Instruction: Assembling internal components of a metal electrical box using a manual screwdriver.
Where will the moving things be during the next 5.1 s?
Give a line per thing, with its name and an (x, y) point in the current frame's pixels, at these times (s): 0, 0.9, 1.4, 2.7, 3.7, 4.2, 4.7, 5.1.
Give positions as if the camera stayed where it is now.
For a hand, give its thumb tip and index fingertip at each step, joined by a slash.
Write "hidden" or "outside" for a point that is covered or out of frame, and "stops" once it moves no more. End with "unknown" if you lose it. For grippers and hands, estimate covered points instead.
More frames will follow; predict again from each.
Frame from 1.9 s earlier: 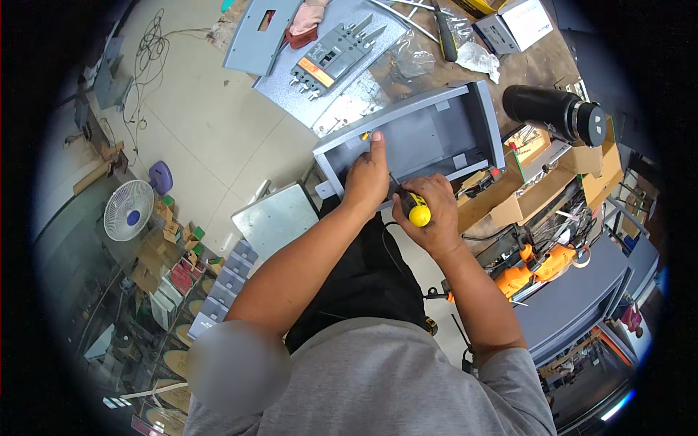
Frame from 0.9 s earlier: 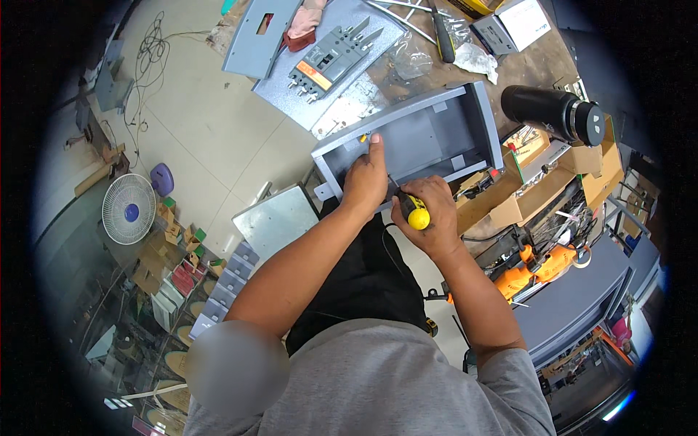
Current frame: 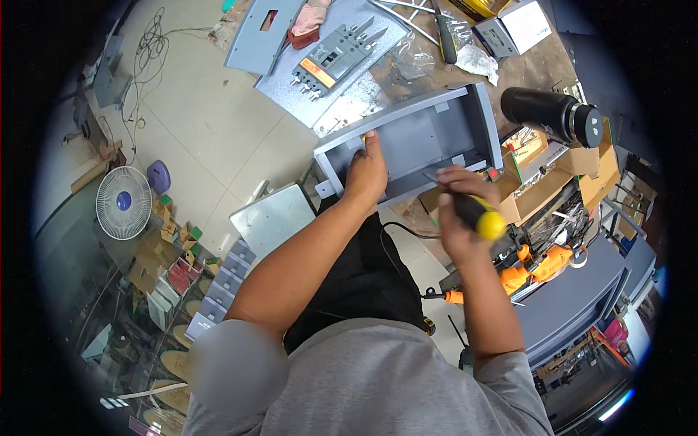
gray metal electrical box: (409, 145) (405, 136) (411, 130) (402, 131) (389, 127) (394, 127) (398, 128) (409, 127)
yellow and black screwdriver: (472, 209) (482, 196) (483, 177) stops
left hand: (369, 132)/(379, 161) (362, 121)/(373, 151) (368, 114)/(379, 145) (359, 113)/(371, 142) (352, 108)/(359, 141) (357, 110)/(362, 141) (373, 109)/(360, 133) (386, 102)/(374, 129)
right hand: (440, 193)/(456, 185) (481, 205)/(497, 186) (396, 151)/(398, 151) (378, 151)/(382, 149) (497, 127)/(506, 130) (509, 131)/(510, 129) (411, 150)/(405, 138) (394, 150)/(396, 150)

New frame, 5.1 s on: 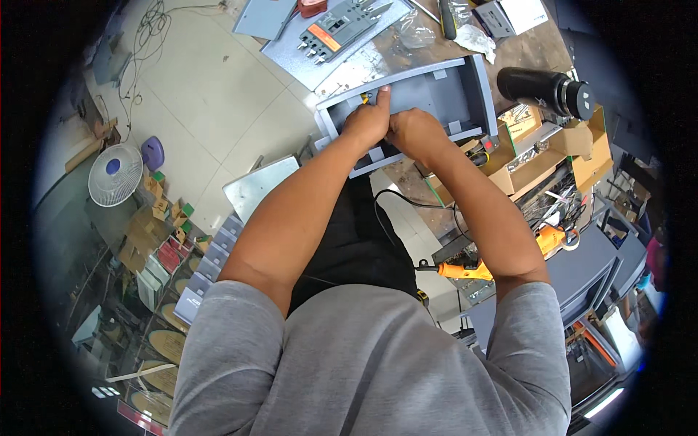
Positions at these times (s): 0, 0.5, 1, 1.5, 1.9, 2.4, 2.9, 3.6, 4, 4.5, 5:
gray metal electrical box: (407, 113) (420, 113) (425, 114) (427, 114) (428, 112) (433, 111) (435, 112) (435, 114) stops
left hand: (386, 87)/(372, 114) (399, 85)/(386, 108) (406, 87)/(391, 107) (404, 84)/(391, 103) (404, 82)/(391, 98) (410, 82)/(396, 94) (409, 81)/(403, 101) (416, 86)/(402, 106) (413, 85)/(399, 105) (409, 84)/(401, 105) (405, 87)/(397, 109)
right hand: (391, 134)/(393, 134) (395, 130)/(402, 130) (396, 133)/(408, 128) (399, 135)/(408, 129) (406, 131)/(408, 127) (400, 130)/(408, 124) (410, 132)/(414, 127) (404, 134)/(413, 127) (404, 133)/(413, 126) (404, 129)/(413, 125) (410, 135)/(419, 130)

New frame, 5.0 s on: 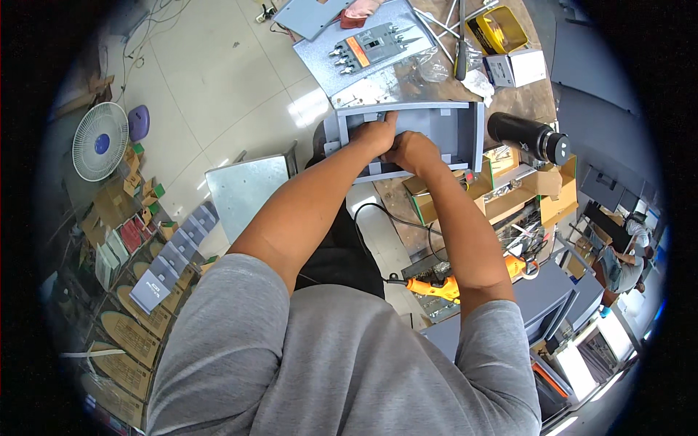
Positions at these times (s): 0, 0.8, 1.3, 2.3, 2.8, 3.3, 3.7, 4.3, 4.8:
left hand: (394, 110)/(381, 129) (389, 111)/(367, 130) (385, 109)/(368, 131) (392, 121)/(383, 135) (399, 111)/(385, 129) (408, 111)/(390, 127) (407, 111)/(391, 129) (410, 110)/(394, 126) (410, 109)/(394, 123)
right hand: (389, 156)/(398, 153) (376, 151)/(383, 143) (394, 143)/(395, 142) (396, 150)/(398, 150) (393, 147)/(399, 148) (386, 150)/(395, 147) stops

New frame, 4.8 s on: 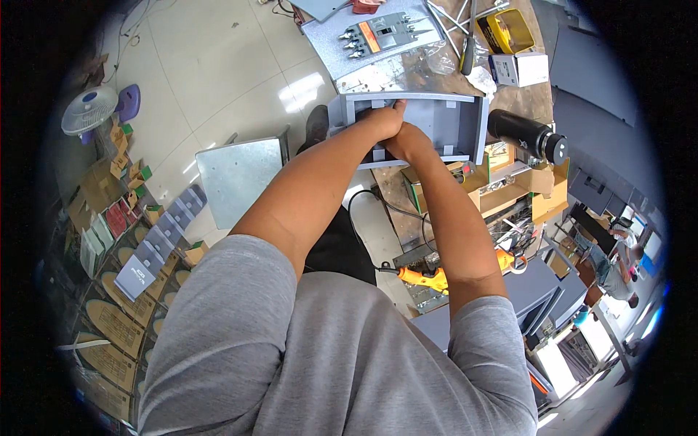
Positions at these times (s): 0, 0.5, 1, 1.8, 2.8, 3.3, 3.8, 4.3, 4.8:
left hand: (406, 100)/(388, 112) (407, 101)/(390, 114) (404, 100)/(394, 119) (404, 101)/(392, 121) (404, 102)/(391, 115) (403, 100)/(388, 111) (407, 100)/(388, 115) (404, 104)/(374, 120) unknown

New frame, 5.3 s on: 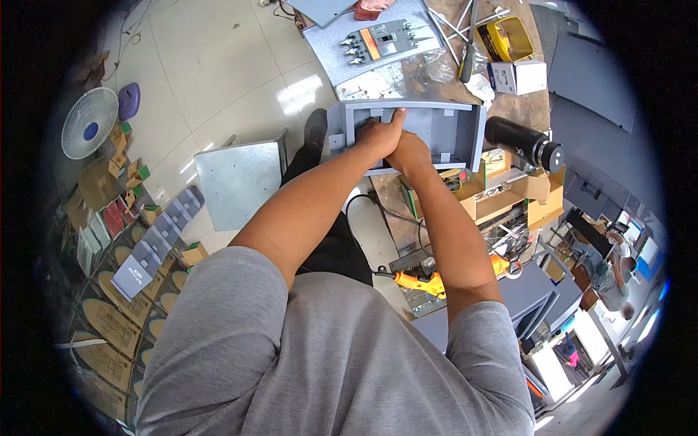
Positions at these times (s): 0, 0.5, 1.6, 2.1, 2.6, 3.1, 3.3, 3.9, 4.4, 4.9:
gray metal electrical box: (413, 136) (412, 138) hidden (414, 137) (412, 136) (413, 136) (414, 135) (412, 136) (400, 130) (404, 129)
right hand: (387, 148)/(390, 144) (386, 148)/(389, 145) (384, 150)/(388, 144) (384, 150)/(388, 143) (384, 148)/(388, 144) (385, 150)/(389, 145) (385, 148)/(391, 143) (406, 146)/(413, 141) (396, 141)/(395, 139) (382, 142)/(386, 140)

